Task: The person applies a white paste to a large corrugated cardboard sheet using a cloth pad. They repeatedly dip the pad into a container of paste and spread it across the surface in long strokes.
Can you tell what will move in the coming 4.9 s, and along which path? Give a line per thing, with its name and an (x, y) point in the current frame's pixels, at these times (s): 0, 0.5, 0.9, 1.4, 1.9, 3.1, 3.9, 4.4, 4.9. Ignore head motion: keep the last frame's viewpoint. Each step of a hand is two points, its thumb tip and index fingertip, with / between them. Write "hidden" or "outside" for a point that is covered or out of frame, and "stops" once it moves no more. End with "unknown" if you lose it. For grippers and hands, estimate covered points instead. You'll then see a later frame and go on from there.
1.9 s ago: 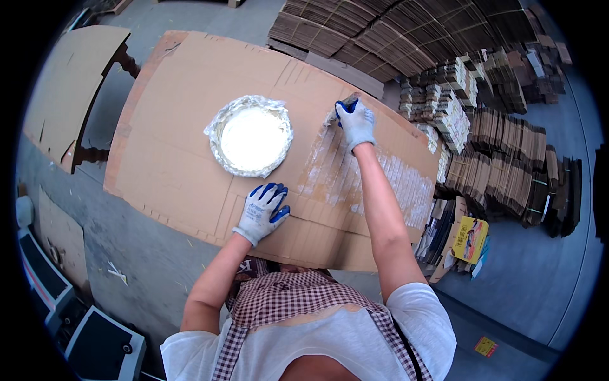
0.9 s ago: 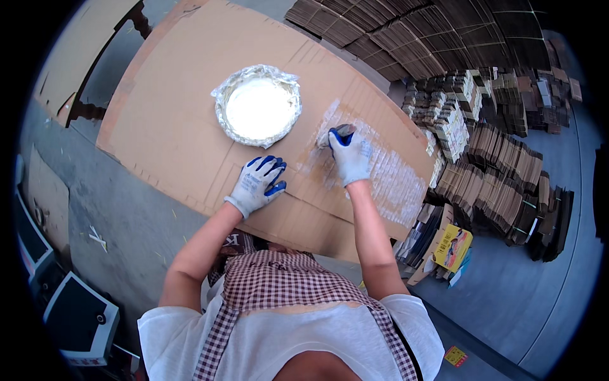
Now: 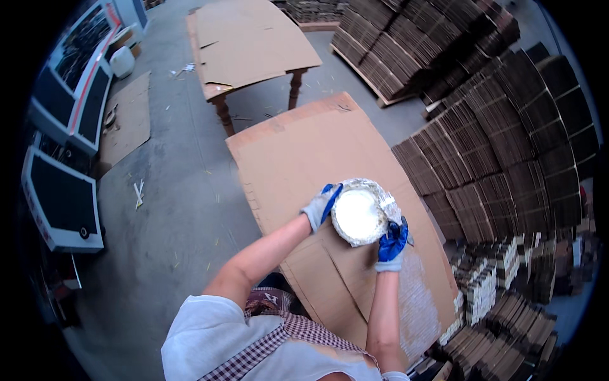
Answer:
plastic-lined bowl of white paste: (361, 211) (234, 255) (185, 245) (159, 182) (176, 138) (211, 150) (211, 150) hidden hidden
paste-covered brush: (395, 217) (271, 232) (214, 222) (190, 168) (198, 133) (226, 169) (201, 139) hidden hidden
left hand: (337, 188)/(339, 191) (200, 259)/(204, 250) (165, 254)/(165, 249) (137, 187)/(149, 186) (162, 145)/(168, 147) (185, 170)/(187, 175) (133, 184)/(136, 189) (126, 125)/(128, 130) (122, 111)/(122, 115)
right hand: (402, 226)/(399, 216) (285, 242)/(278, 231) (215, 220)/(210, 217) (188, 159)/(185, 158) (201, 124)/(199, 125) (231, 168)/(229, 172) (203, 155)/(204, 161) (185, 116)/(188, 122) (157, 49)/(160, 51)

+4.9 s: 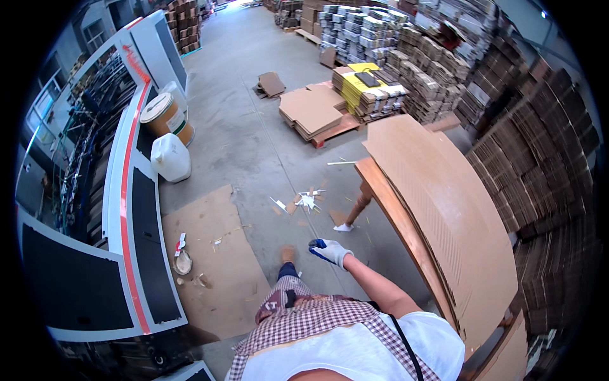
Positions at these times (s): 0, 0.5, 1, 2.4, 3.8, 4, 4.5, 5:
left hand: (253, 326)/(257, 333) (232, 186)/(234, 192) (265, 177)/(263, 178) (376, 104)/(373, 107) (468, 161)/(464, 165) (465, 163)/(463, 163) (439, 114)/(433, 117) (360, 82)/(355, 83)
right hand: (314, 249)/(314, 246) (323, 184)/(324, 183) (340, 108)/(340, 105) (425, 112)/(430, 117) (454, 136)/(450, 141) (436, 127)/(433, 131) (406, 102)/(409, 103) (356, 83)/(355, 87)

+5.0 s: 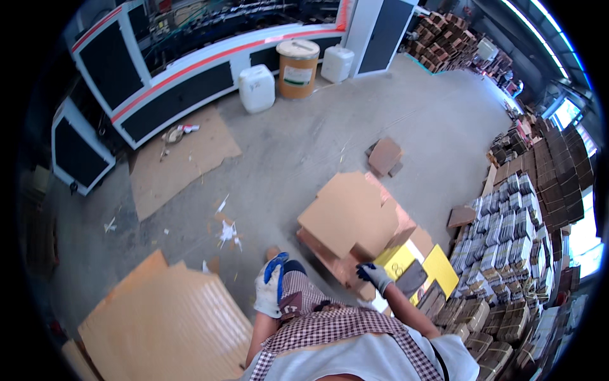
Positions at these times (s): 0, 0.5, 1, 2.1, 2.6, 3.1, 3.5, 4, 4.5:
left hand: (275, 265)/(281, 258) (246, 124)/(246, 123) (346, 75)/(351, 72) (401, 71)/(397, 74) (416, 77)/(412, 79) (435, 76)/(430, 78) (459, 77)/(457, 79) (457, 82)/(453, 83) (476, 79)/(474, 80)
right hand: (360, 267)/(357, 267) (344, 213)/(341, 216) (351, 182)/(348, 188) (422, 127)/(418, 128) (451, 112)/(450, 113) (462, 108)/(460, 109) (468, 120)/(467, 120) (483, 100)/(482, 101) (483, 112)/(482, 113)

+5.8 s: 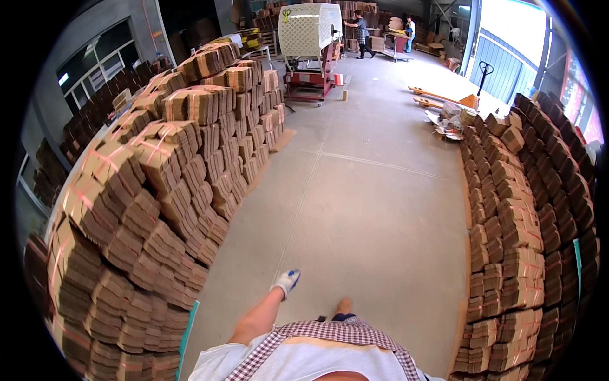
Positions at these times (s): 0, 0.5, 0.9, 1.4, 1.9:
left hand: (296, 274)/(294, 275) (289, 263)/(288, 275) (315, 141)/(313, 149) (319, 152)/(318, 160) (326, 99)/(326, 106)
right hand: (389, 344)/(388, 350) (383, 204)/(382, 208) (396, 211)/(397, 216) (379, 123)/(379, 126) (388, 122)/(388, 124)

